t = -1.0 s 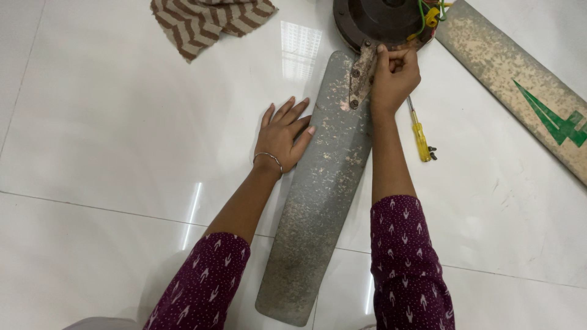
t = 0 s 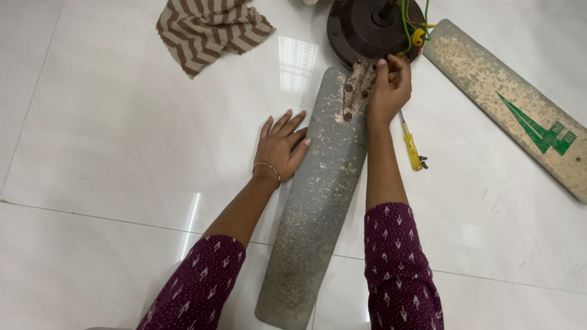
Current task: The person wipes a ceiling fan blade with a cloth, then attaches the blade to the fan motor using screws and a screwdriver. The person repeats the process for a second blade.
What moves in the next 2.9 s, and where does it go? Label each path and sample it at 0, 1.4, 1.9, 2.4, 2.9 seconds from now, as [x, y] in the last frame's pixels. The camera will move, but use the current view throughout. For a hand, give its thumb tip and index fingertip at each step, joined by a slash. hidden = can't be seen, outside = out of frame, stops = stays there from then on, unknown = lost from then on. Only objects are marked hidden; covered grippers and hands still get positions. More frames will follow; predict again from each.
right hand: [378, 60]/[382, 65] [362, 64]/[371, 57] [354, 59]/[362, 63] [357, 59]/[363, 64] [355, 57]/[366, 67]

